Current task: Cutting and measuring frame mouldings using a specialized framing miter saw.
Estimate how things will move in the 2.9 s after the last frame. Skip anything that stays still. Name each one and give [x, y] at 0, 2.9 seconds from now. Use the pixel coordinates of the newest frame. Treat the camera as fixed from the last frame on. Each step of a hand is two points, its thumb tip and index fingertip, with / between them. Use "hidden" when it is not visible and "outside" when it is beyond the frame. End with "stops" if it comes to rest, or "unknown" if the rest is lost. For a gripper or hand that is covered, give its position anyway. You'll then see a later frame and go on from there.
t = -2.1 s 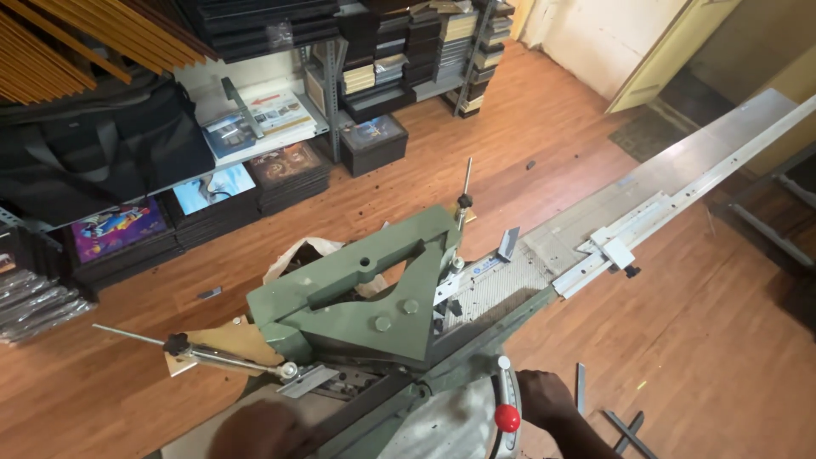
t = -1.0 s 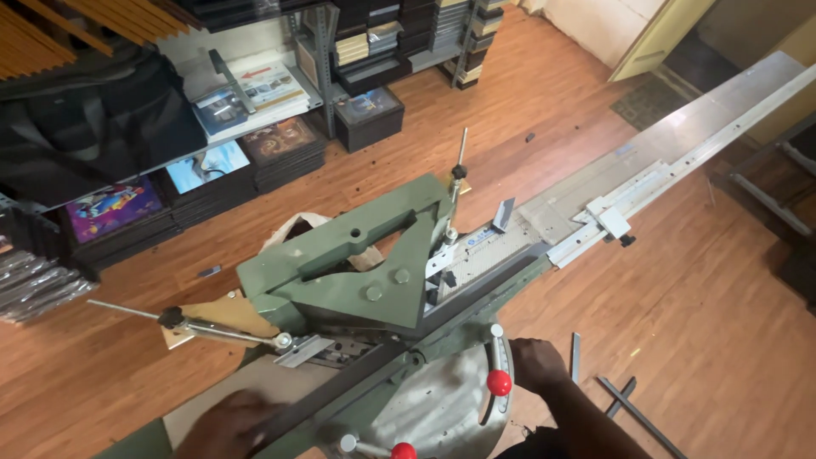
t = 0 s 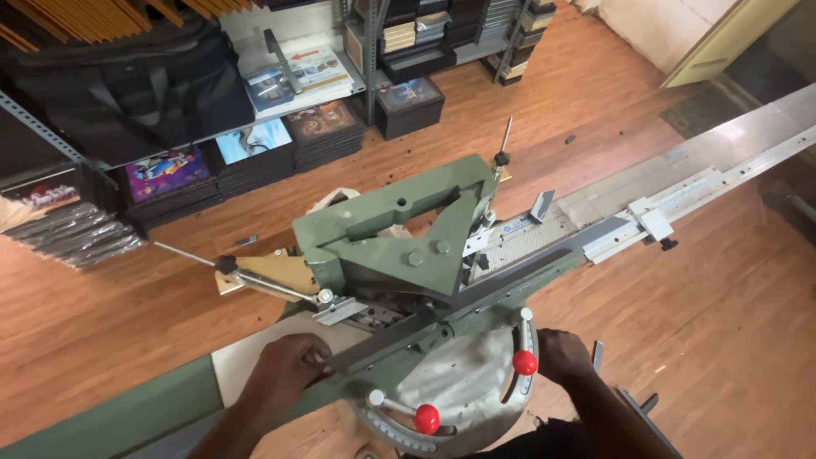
left hand: [326, 372]/[322, 357] [314, 379]/[293, 371]

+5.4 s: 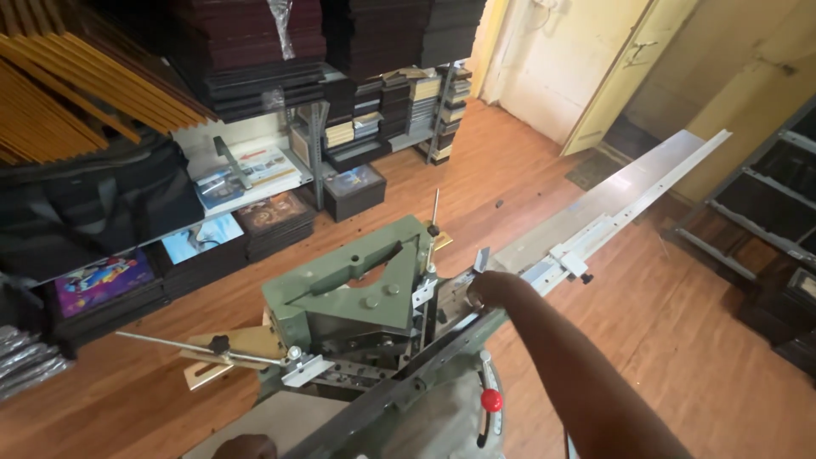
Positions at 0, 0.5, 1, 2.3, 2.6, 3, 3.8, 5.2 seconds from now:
long dark grey frame moulding: [342, 421] [317, 437] [358, 405] hidden [387, 360] [370, 397] [366, 406] [360, 416]
short grey mitred moulding piece: [440, 347] [469, 315] [545, 423] [460, 431] [433, 448] stops
green triangular cutter head: [354, 283] [354, 283] [354, 283] [354, 283] [354, 283] [318, 308] [317, 313] [330, 312]
left hand: [270, 458]/outside outside [297, 440]/[303, 418] unknown
right hand: [484, 305]/[476, 300] [497, 291]/[477, 286] [553, 421]/[548, 410] [455, 430]/[454, 434] outside/[492, 452] outside [486, 451]/[482, 450] [491, 440]/[492, 431]

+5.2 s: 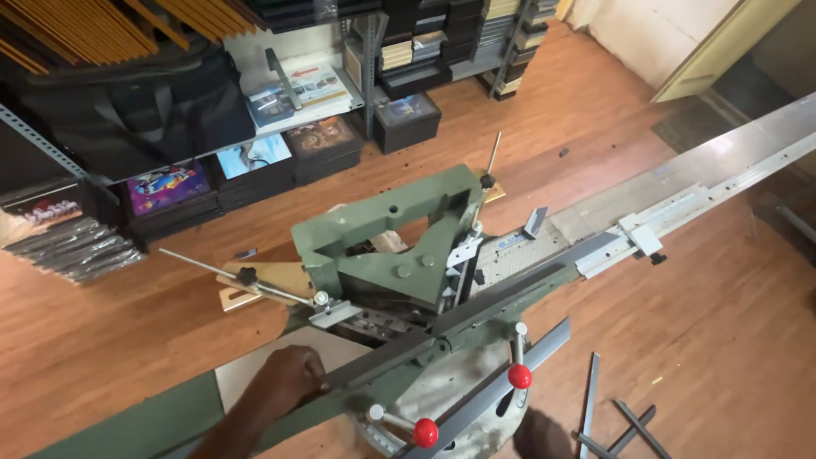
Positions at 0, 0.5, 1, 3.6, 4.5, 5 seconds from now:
long dark grey frame moulding: [408, 344] [398, 347] [402, 341] [383, 346] [412, 323] [407, 331]
short grey mitred moulding piece: hidden hidden hidden [577, 244] [496, 389] [484, 403]
green triangular cutter head: [391, 242] [399, 256] [398, 244] [389, 225] stops
metal lever with red ball knob: [538, 436] [553, 377] [551, 385] [543, 433] [543, 433] [530, 432]
left hand: [325, 385]/[315, 383] [324, 385]/[312, 381] [323, 383]/[312, 380] [308, 383]/[301, 372] [304, 370]/[299, 363] unknown
right hand: [528, 390]/[530, 382] [528, 373]/[534, 368] [527, 377]/[534, 373] [601, 236]/[582, 230] [485, 396]/[482, 410] [527, 420]/[521, 428]

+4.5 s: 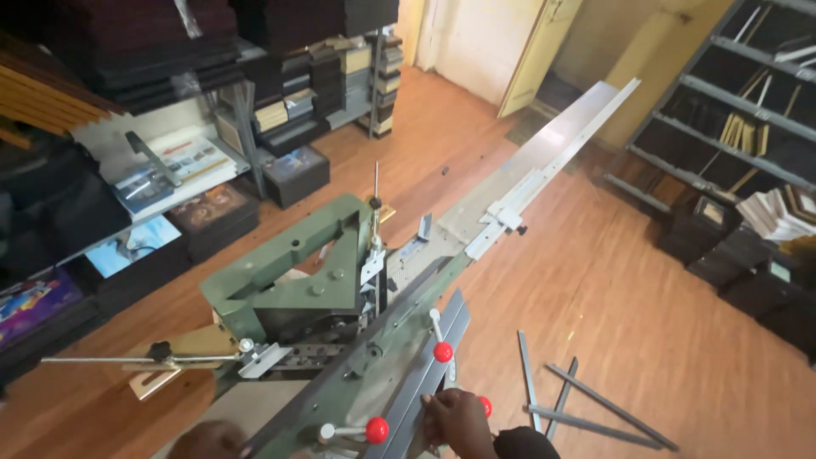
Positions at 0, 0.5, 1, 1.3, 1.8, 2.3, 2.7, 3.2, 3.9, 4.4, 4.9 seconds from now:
long dark grey frame moulding: [351, 357] [346, 365] [340, 374] [336, 380] [333, 392] [336, 389] [336, 388] [337, 389] [314, 412] [303, 438] [319, 426]
short grey mitred moulding piece: [430, 379] [411, 396] stops
green triangular cutter head: [296, 268] [296, 268] [296, 268] [305, 274] [305, 289] [303, 284] [312, 290] [298, 276] [297, 295] [291, 280] [291, 280]
metal lever with red ball knob: [483, 407] [474, 412] [477, 411] [476, 411] [478, 390] [482, 414] [480, 369] [472, 390] [477, 382] [484, 441] [484, 441]
right hand: [428, 394]/[429, 408] [470, 404]/[469, 414] [466, 435]/[469, 406] [471, 407]/[473, 407] [466, 405]/[475, 398] [479, 426]/[487, 419] [480, 381]/[485, 376] [472, 386]/[475, 378] [479, 382]/[484, 375] [495, 386]/[500, 366] [449, 278]/[442, 272]

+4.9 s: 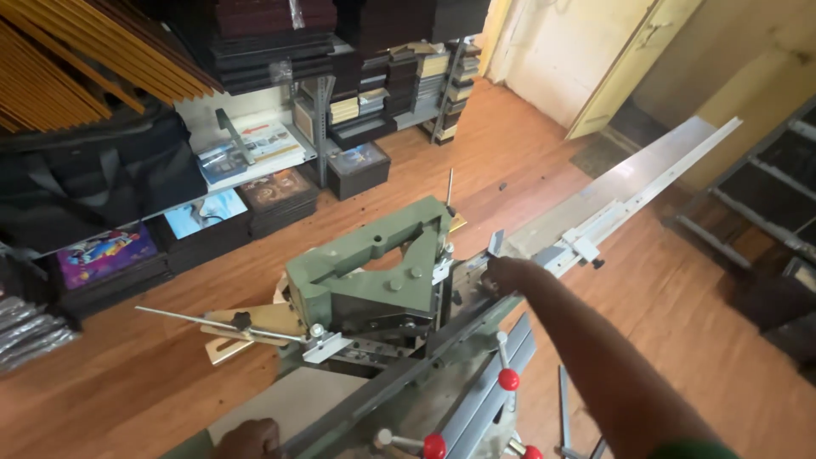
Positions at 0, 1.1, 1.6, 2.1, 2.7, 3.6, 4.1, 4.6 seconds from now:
long dark grey frame moulding: [351, 408] [368, 362] [404, 347] [391, 354] [388, 363] [375, 370] [382, 376] [372, 378]
short grey mitred moulding piece: [491, 296] [507, 419] [469, 414] [457, 415] [448, 421] stops
green triangular cutter head: [377, 264] [377, 264] [377, 264] [377, 264] [377, 264] [359, 274] [368, 276] [352, 267]
metal lever with red ball knob: [528, 451] [528, 451] [528, 451] [528, 451] [520, 438] [512, 425] [526, 414] hidden
left hand: [279, 450]/[261, 448] [262, 426]/[267, 420] [300, 407]/[302, 400] [281, 429]/[303, 404] [290, 431]/[301, 411] [284, 441]/[268, 438] stops
right hand: [497, 290]/[491, 282] [508, 430]/[509, 434] [481, 433]/[480, 436] [460, 435]/[476, 415] [489, 458]/[499, 447] [504, 418]/[506, 414] [504, 437]/[509, 428] outside/[498, 450]

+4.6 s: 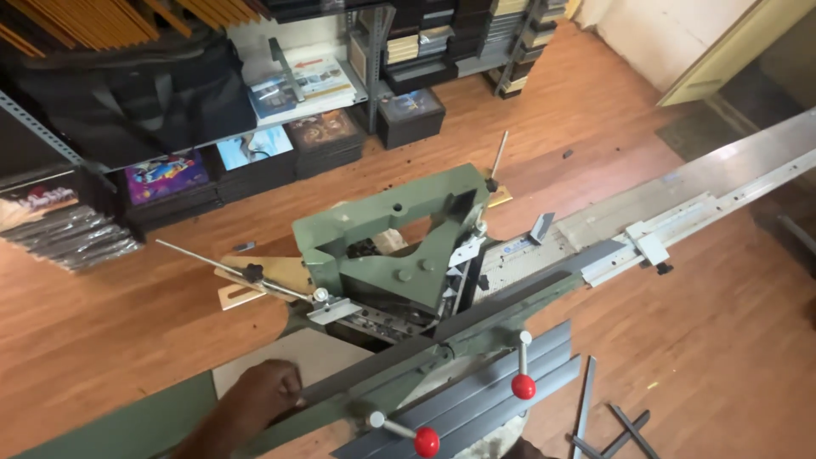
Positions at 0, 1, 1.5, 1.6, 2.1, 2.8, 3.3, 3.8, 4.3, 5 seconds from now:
long dark grey frame moulding: [402, 353] [393, 354] [362, 365] [354, 366] [360, 369] [348, 374] [390, 364] [383, 340] [413, 329] [439, 319]
short grey mitred moulding piece: hidden hidden hidden hidden [539, 280] [527, 287] [624, 238] [576, 391] [480, 391] [477, 403]
left hand: [304, 404]/[294, 397] [302, 402]/[290, 396] [297, 400]/[283, 393] [297, 395]/[287, 385] [311, 387]/[307, 383] [248, 410]/[254, 408] [307, 396]/[306, 390] [264, 386]/[265, 388] [300, 368]/[304, 364] [331, 362]/[344, 350]

